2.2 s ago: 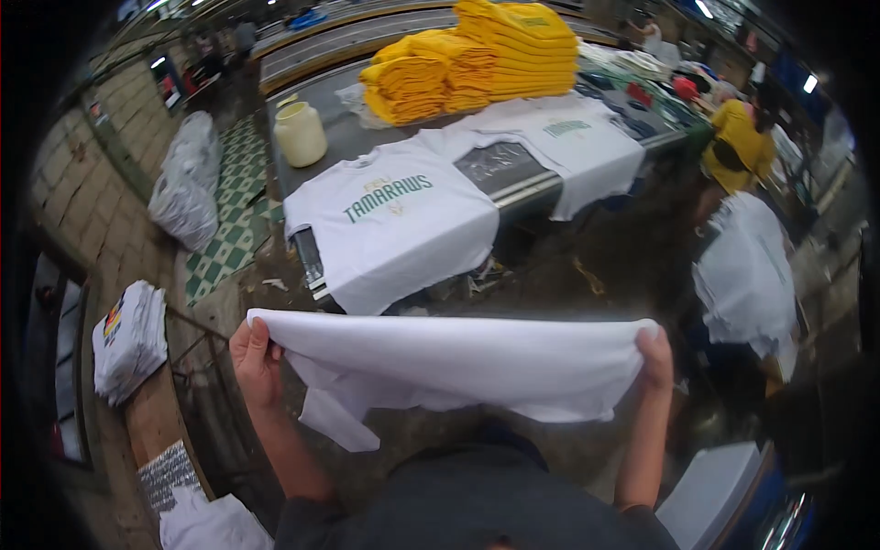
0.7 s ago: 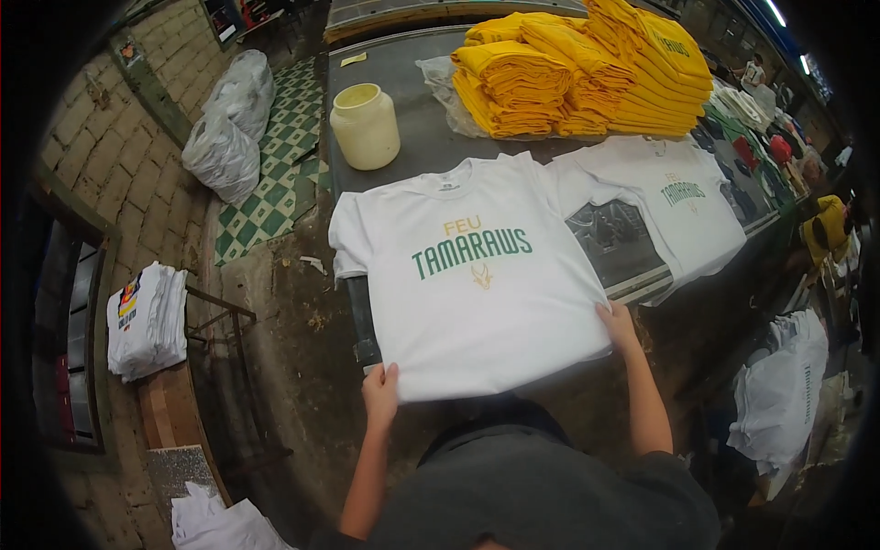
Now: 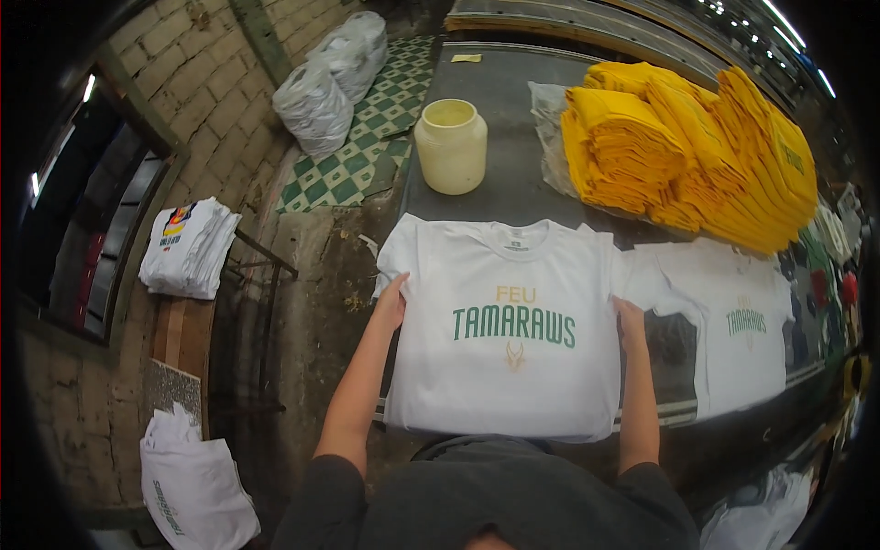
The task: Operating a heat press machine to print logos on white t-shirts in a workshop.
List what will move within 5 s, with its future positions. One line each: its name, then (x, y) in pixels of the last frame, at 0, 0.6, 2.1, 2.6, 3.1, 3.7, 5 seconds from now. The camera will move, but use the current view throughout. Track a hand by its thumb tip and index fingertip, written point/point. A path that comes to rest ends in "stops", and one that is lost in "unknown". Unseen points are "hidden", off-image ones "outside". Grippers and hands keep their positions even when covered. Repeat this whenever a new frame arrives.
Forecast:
white printed t-shirt: (509, 330) outside stops
white printed t-shirt: (193, 484) (193, 484) (193, 484) (193, 484) (183, 505) (222, 464) outside
left hand: (407, 274)/(415, 277) (328, 363)/(330, 359) outside (174, 536)/(172, 536) (168, 522)/(172, 523) (189, 518)/(190, 514) outside
right hand: (615, 297)/(610, 304) (660, 295)/(671, 286) (199, 463)/(183, 459) (165, 474)/(156, 472) (164, 473)/(157, 471) (161, 462)/(152, 462) outside

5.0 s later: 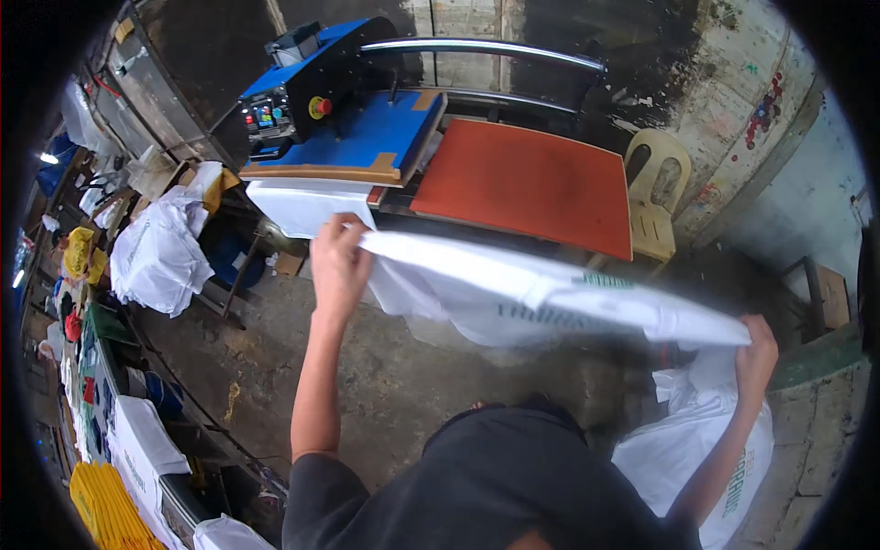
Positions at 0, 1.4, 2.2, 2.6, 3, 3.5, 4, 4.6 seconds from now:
white printed t-shirt: (550, 296) (542, 203) (528, 197) (537, 194) (530, 197) (525, 197) (525, 197) (510, 248)
left hand: (362, 250)/(366, 240) (439, 216)/(434, 214) (426, 222)/(423, 216) (514, 205)/(510, 185) (481, 173)/(471, 159) (453, 156)/(436, 148) (482, 184)/(474, 168) (397, 404)/(393, 409)
right hand: (750, 338)/(748, 323) (631, 249)/(639, 251) (636, 238)/(642, 238) (571, 209)/(577, 196) (575, 181)/(575, 168) unknown

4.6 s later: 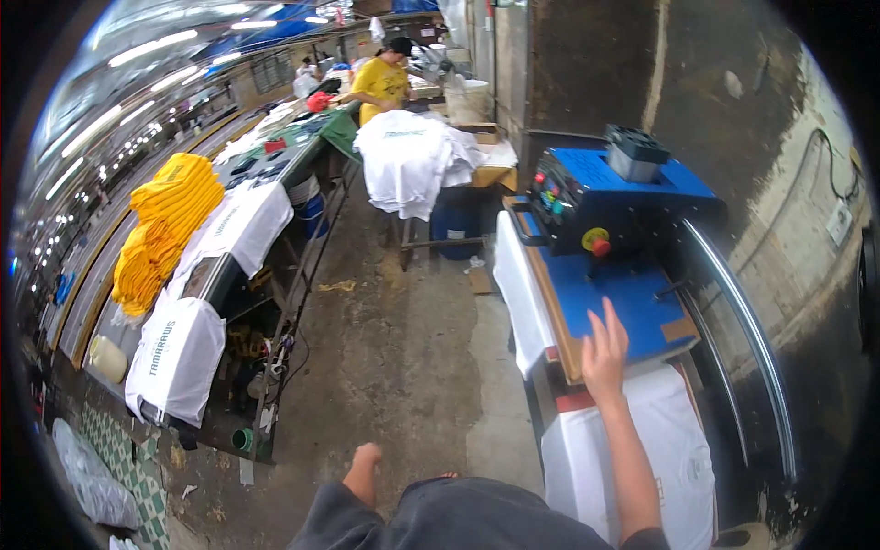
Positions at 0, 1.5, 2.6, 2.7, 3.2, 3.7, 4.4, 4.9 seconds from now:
blue heat press head: (612, 241) (631, 276) (690, 441) (694, 450) (690, 471) stops
left hand: (384, 453)/(379, 449) (369, 495)/(366, 497) (377, 509)/(378, 507) (380, 514)/(381, 513) (373, 523)/(375, 520) (345, 526)/(346, 525) (333, 455)/(338, 454) (320, 469)/(322, 469)
right hand: (593, 344)/(597, 320) (548, 291)/(547, 253) (605, 477)/(619, 472) (607, 490)/(621, 484) (641, 527)/(689, 538) (660, 518)/(706, 533) (681, 533)/(717, 542) (611, 502)/(627, 491)

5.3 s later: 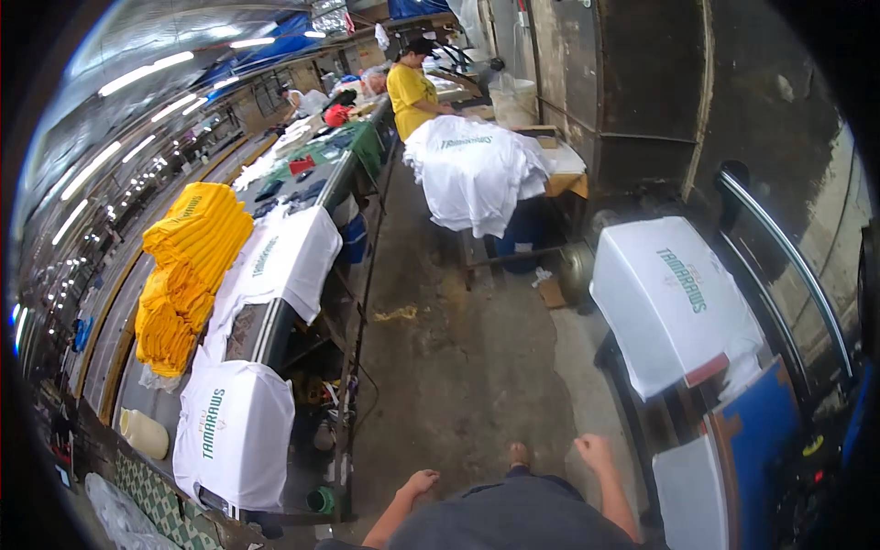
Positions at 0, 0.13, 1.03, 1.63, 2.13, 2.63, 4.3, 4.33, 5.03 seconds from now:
left hand: (437, 477)/(438, 477) (424, 467)/(425, 468) (390, 476)/(390, 479) (424, 427)/(423, 428) (426, 437)/(427, 437) (419, 454)/(418, 455) (426, 467)/(425, 468) (425, 467)/(423, 468) (431, 412)/(432, 411)
right hand: (580, 441)/(586, 445) (615, 413)/(616, 421) (600, 398)/(609, 406) (595, 346)/(601, 357) (638, 353)/(627, 355) (660, 370)/(665, 376) (644, 358)/(639, 363) (649, 367)/(646, 373) (689, 307)/(683, 309)

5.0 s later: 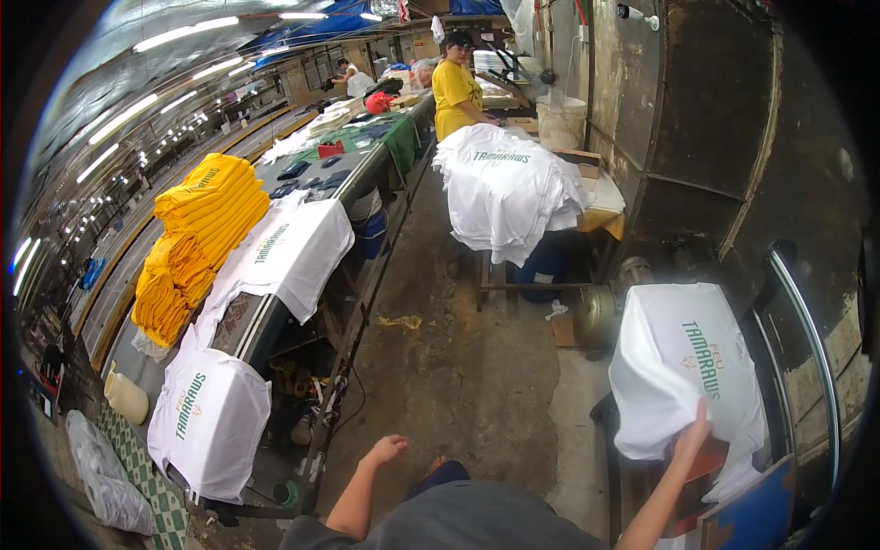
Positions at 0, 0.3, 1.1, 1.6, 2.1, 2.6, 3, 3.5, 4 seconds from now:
white printed t-shirt: (685, 371) (672, 341) (488, 395) (370, 338) (345, 289) (331, 206) (297, 177) (236, 168) (263, 208)
left hand: (405, 444)/(407, 442) (426, 398)/(430, 392) (389, 411)/(404, 422) (234, 348)/(255, 344) (226, 325)/(232, 323) (210, 289)/(211, 275) (183, 271)/(186, 266) (156, 217)/(160, 221) (238, 272)/(245, 284)
right hand: (702, 400)/(694, 398) (646, 377)/(650, 362) (583, 329)/(572, 320) (558, 227)/(548, 222) (509, 181)/(502, 182) (449, 139)/(442, 143) (366, 111)/(362, 117) (281, 114)/(277, 122) (313, 179)/(312, 187)

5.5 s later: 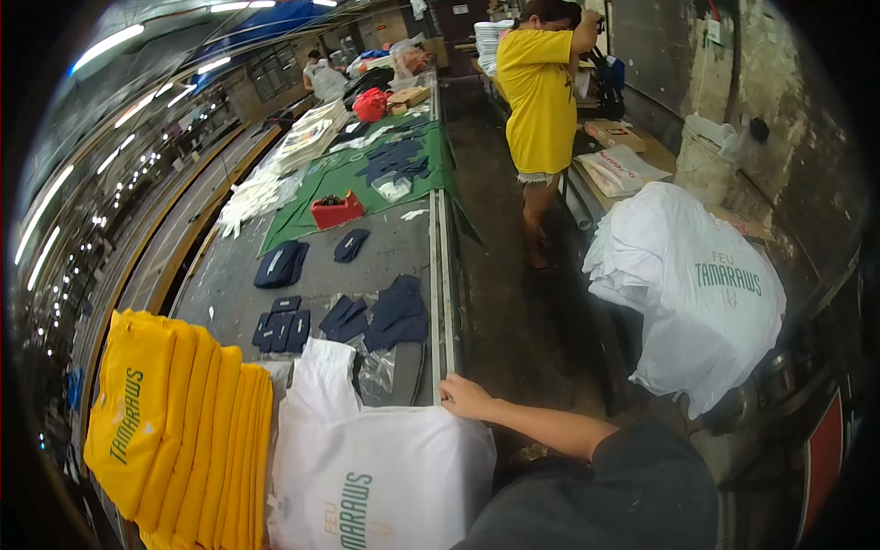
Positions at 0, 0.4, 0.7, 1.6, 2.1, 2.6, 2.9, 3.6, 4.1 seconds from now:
white printed t-shirt: (374, 488) (372, 493) (374, 513) (365, 507) (366, 506) (367, 515) (363, 517) (370, 518) (358, 510)
left hand: (272, 548)/outside (269, 539)/(270, 543) (287, 543)/(279, 541) (299, 469)/(284, 470) (290, 459)/(281, 455) outside outside outside (384, 528)/(357, 524)
right hand: (447, 403)/(447, 397) (448, 395)/(447, 391) (452, 394)/(452, 390) (456, 390)/(457, 388) (457, 392)/(458, 389) (455, 387)/(457, 385) (356, 396)/(353, 392) (300, 392)/(295, 389) (374, 510)/(350, 504)

